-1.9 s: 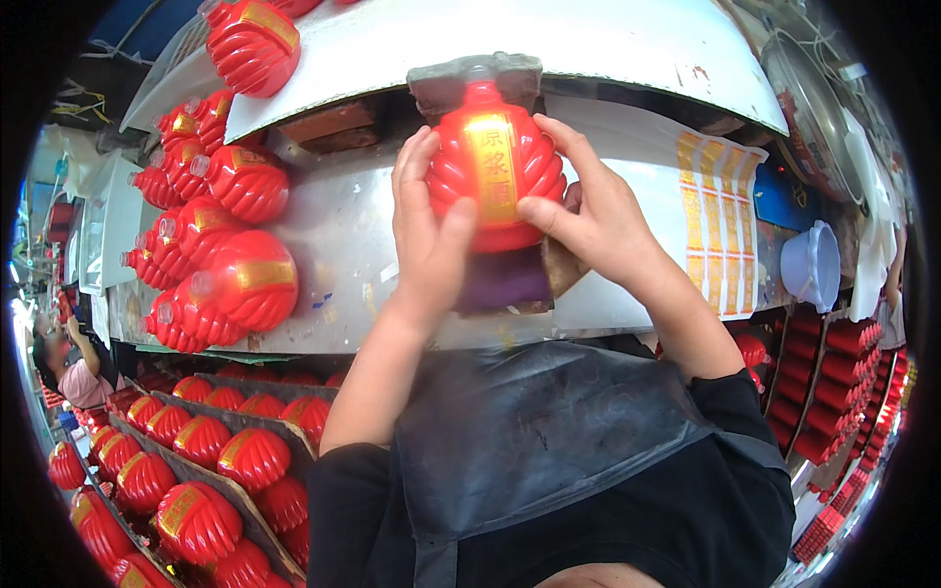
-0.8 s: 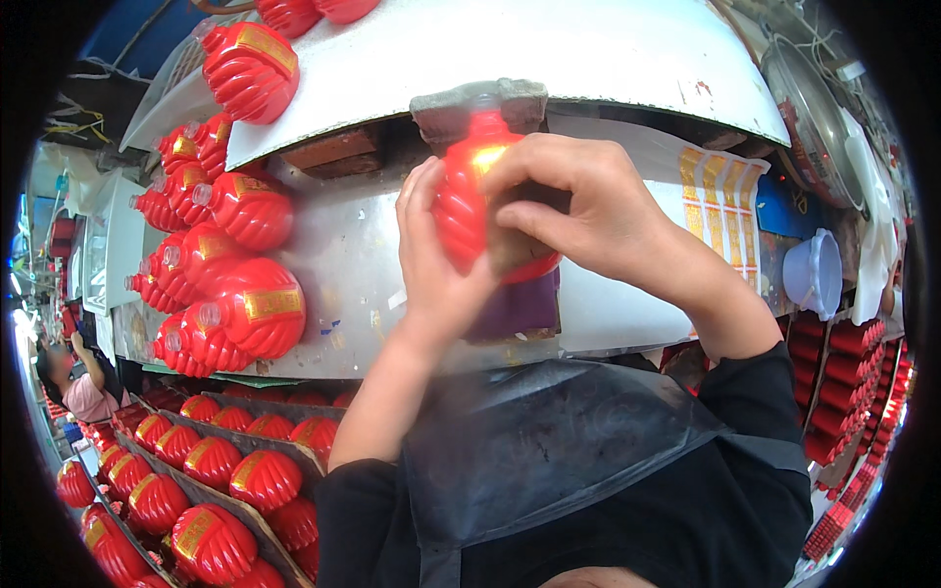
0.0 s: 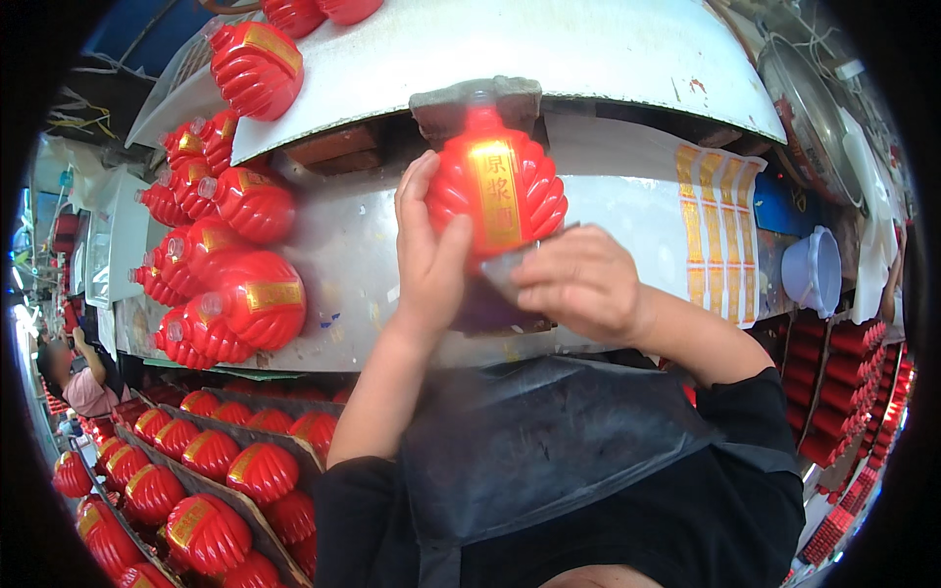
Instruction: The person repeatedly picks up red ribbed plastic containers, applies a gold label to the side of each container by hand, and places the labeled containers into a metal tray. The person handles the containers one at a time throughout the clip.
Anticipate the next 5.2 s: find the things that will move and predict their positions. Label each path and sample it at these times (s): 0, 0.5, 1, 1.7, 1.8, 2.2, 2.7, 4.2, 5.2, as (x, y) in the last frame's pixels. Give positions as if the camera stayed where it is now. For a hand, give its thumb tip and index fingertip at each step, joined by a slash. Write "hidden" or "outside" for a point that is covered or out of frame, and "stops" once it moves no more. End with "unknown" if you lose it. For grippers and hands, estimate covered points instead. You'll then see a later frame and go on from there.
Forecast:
red ribbed bottle: (497, 191) (496, 199) (503, 212) (500, 215) (496, 215) (487, 200) (489, 207) (492, 198) (493, 196)
flat brown scraper: (507, 275) (516, 100) (501, 133) (532, 131) (511, 165) (464, 270) (523, 286) (572, 286) (509, 189)
left hand: (460, 214)/(431, 157) (491, 195)/(438, 114) (508, 201)/(466, 105) (465, 134)/(481, 113) (461, 133)/(482, 113) (437, 125)/(458, 107) (427, 123)/(449, 107) (449, 199)/(419, 154) (500, 237)/(423, 172)
right hand: (537, 289)/(530, 291) (507, 100)/(495, 74) (508, 135)/(493, 98) (525, 137)/(509, 98) (507, 160)/(477, 122) (509, 284)/(482, 280) (540, 299)/(534, 296) (531, 216)/(544, 144) (517, 176)/(510, 143)

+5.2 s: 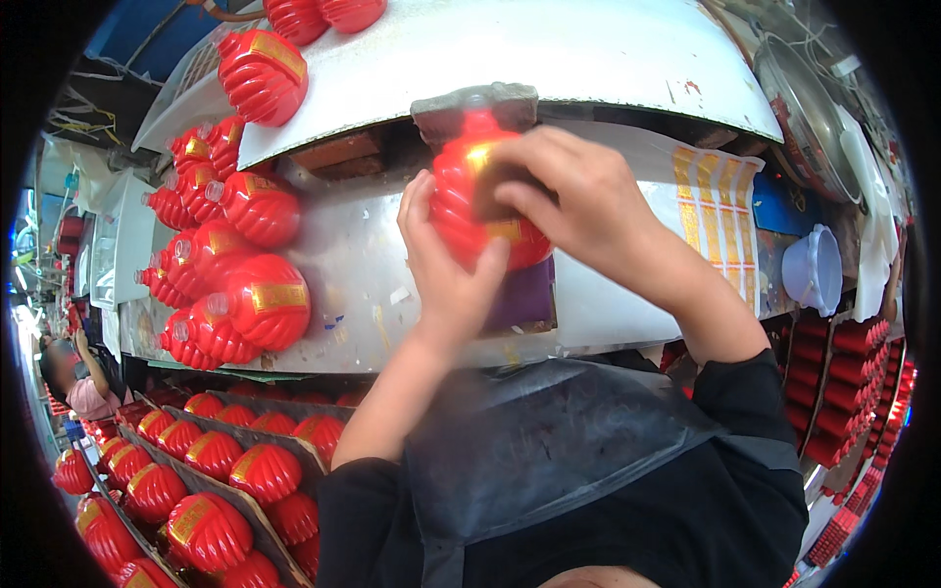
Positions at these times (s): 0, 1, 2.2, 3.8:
red ribbed bottle: (491, 198) (500, 238) outside outside
flat brown scraper: (507, 191) (520, 189) (770, 396) hidden
left hand: (500, 239)/(425, 177) (480, 182)/(486, 133) outside (564, 129)/(580, 114)
right hand: (515, 179)/(507, 147) (544, 187)/(525, 155) (775, 357)/(767, 370) (886, 216)/(877, 214)

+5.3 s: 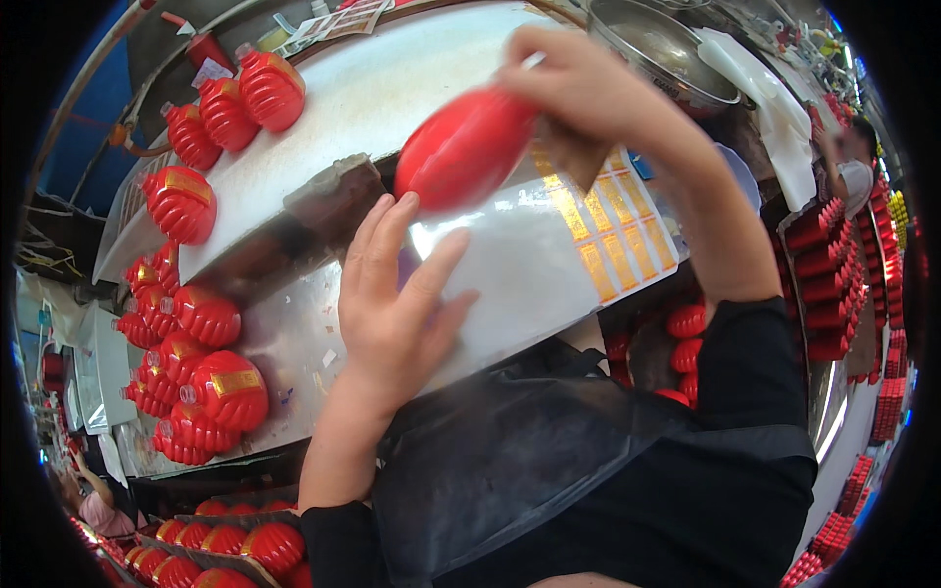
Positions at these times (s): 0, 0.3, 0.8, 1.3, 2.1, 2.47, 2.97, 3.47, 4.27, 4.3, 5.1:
red ribbed bottle: (463, 150) (370, 265) (365, 255) (369, 249) (352, 251) (361, 253) stops
flat brown scraper: (578, 154) (521, 244) (553, 264) (581, 282) (480, 282) (425, 282) (466, 301) (470, 292) (457, 305) (457, 305) (438, 283)
gold label strip: (597, 272) (595, 269) (593, 265) (522, 263) (355, 251) (367, 251) stops
left hand: (446, 290)/(449, 237) (376, 280)/(333, 226) (329, 247)/(310, 225) (358, 259)/(317, 229) (347, 245)/(318, 211) (378, 260)/(344, 207) (360, 283)/(321, 232) (337, 277)/(322, 230) (367, 272)/(325, 230) (366, 273)/(324, 230) (372, 262)/(343, 208)
right hand: (504, 71)/(520, 78) (456, 192)/(461, 194) (606, 318)/(604, 295) (526, 246)/(524, 257) (386, 290)/(370, 253) (380, 239)/(360, 201) (403, 261)/(394, 189) (398, 253)/(391, 192) (390, 269)/(393, 190) (389, 269)/(392, 191) (390, 245)/(364, 205)

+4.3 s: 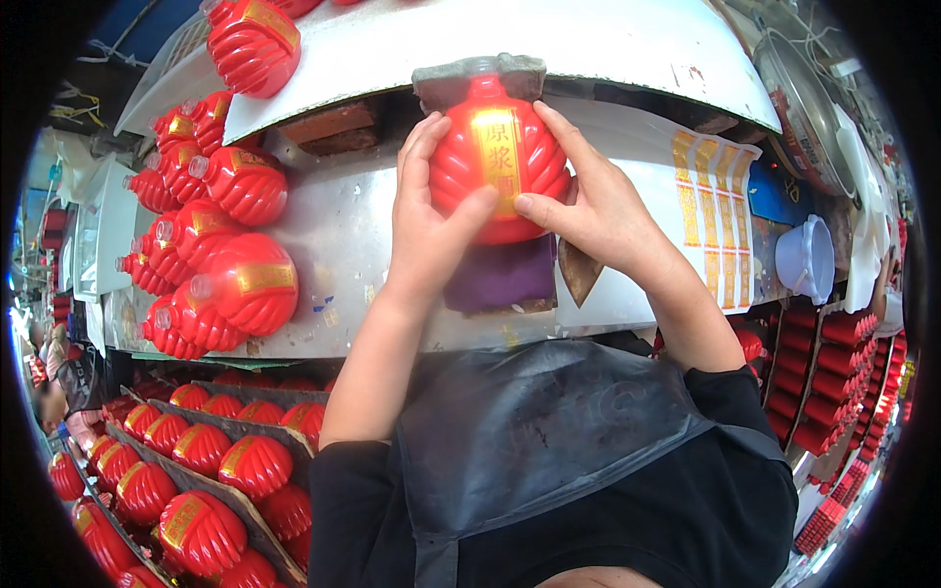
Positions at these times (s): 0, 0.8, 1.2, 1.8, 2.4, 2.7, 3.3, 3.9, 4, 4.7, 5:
red ribbed bottle: (497, 166) (500, 177) (505, 176) (499, 173) (492, 170) (499, 178) (501, 177) (506, 198) (507, 197) (481, 179) (481, 186)
flat brown scraper: (579, 268) (577, 239) (579, 102) (500, 267) (496, 171) (515, 105) (487, 232) (527, 93) (544, 114) (510, 244) (535, 149)
gold label strip: (498, 162) (503, 174) (503, 173) (498, 170) (498, 164) (505, 182) (501, 168) (510, 202) (510, 207) (478, 181) (490, 192)
left hand: (488, 193)/(445, 123) (502, 183)/(487, 108) (500, 187)/(481, 107) (458, 161)/(438, 112) (435, 155)/(424, 111) (464, 172)/(435, 117) (444, 139)/(452, 111) (458, 146)/(458, 104) (484, 167)/(462, 96) (435, 91)/(438, 86) (423, 98)/(435, 90)
right hand: (522, 200)/(543, 112) (531, 173)/(515, 115) (567, 74)/(544, 69) (538, 270)/(529, 265) (510, 180)/(500, 145) (512, 91)/(496, 61) (517, 245)/(513, 241) (524, 92)/(508, 57) (539, 113)/(517, 73) (527, 267)/(522, 266) (531, 153)/(533, 117)

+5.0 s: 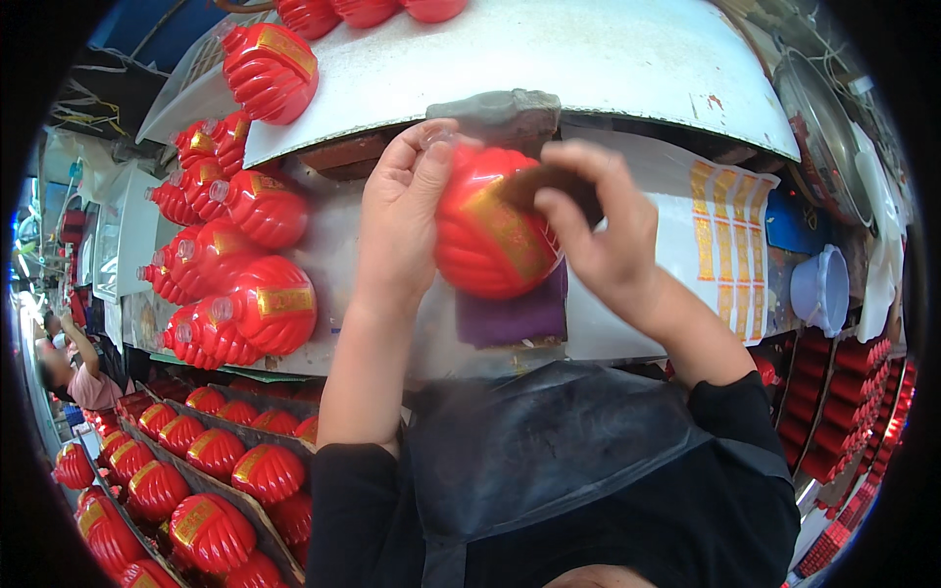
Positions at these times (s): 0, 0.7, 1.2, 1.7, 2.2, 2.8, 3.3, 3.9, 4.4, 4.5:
red ribbed bottle: (496, 220) (502, 230) (574, 169) outside outside outside stops
red ribbed bottle: hidden hidden hidden (733, 378) (733, 378) (727, 380) (854, 381) (829, 133) (823, 125) (835, 131)
flat brown scraper: (547, 193) (535, 269) (718, 193) (759, 410) hidden hidden (847, 431) (830, 164) (831, 161) (844, 170)
gold label strip: (504, 228) (499, 220) (590, 180) outside outside outside stops
left hand: (437, 137)/(450, 126) (428, 167)/(438, 149) (543, 51)/(548, 34) outside outside (416, 13)/outside (556, 71)/(567, 43) (493, 211)/(505, 183) (485, 217)/(497, 194) (487, 228)/(497, 204)
right hand: (543, 196)/(545, 162) (539, 265)/(539, 240) (727, 195)/(729, 160) (780, 390)/(782, 392) (730, 385)/(748, 394) (736, 378)/(740, 384) (871, 397)/(867, 396) (848, 147)/(846, 155) (839, 143)/(835, 154) (852, 145)/(846, 154)

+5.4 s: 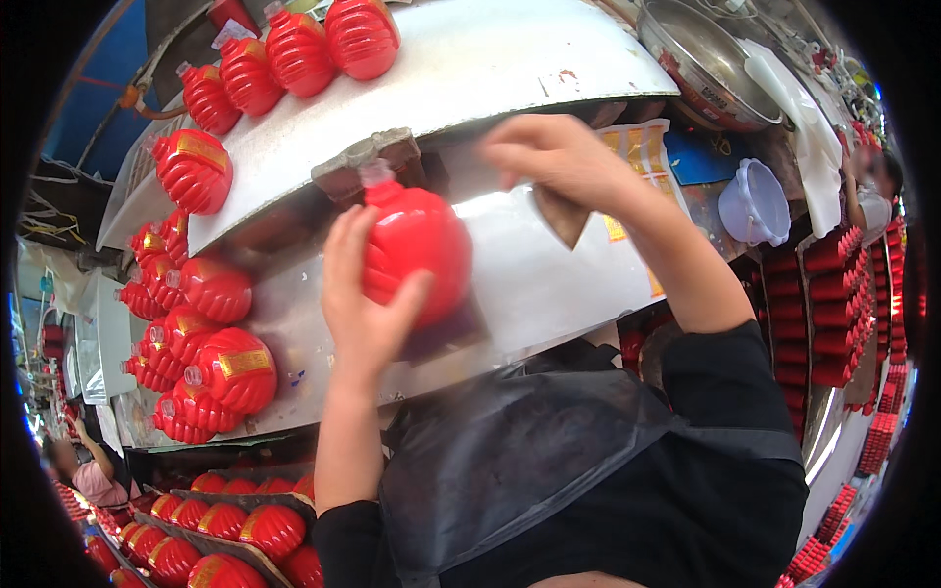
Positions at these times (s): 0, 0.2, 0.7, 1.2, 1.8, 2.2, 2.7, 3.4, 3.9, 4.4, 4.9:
red ribbed bottle: (413, 253) (401, 244) (398, 242) (405, 237) (406, 241) (394, 241) stops
flat brown scraper: (562, 213) (634, 267) (633, 269) (630, 271) (541, 275) (468, 280) (504, 295) (498, 296) (511, 278) (497, 289) (476, 278)
gold label strip: (613, 226) (609, 215) (606, 268) (567, 229) (393, 240) stops
left hand: (419, 273)/(378, 209) (384, 245)/(352, 195) (369, 234)/(343, 199) (394, 248)/(349, 204) (385, 220)/(355, 188) (406, 248)/(379, 190) (387, 257)/(353, 199) (390, 264)/(356, 205) (372, 249)/(342, 195) (409, 273)/(351, 203) (404, 253)/(381, 190)
right hand: (502, 162)/(503, 164) (615, 216)/(612, 206) (619, 322)/(616, 288) (580, 225)/(574, 239) (451, 300)/(433, 277) (418, 228)/(396, 187) (437, 254)/(418, 177) (427, 257)/(423, 175) (437, 223)/(425, 172) (427, 244)/(419, 172) (424, 235)/(396, 189)

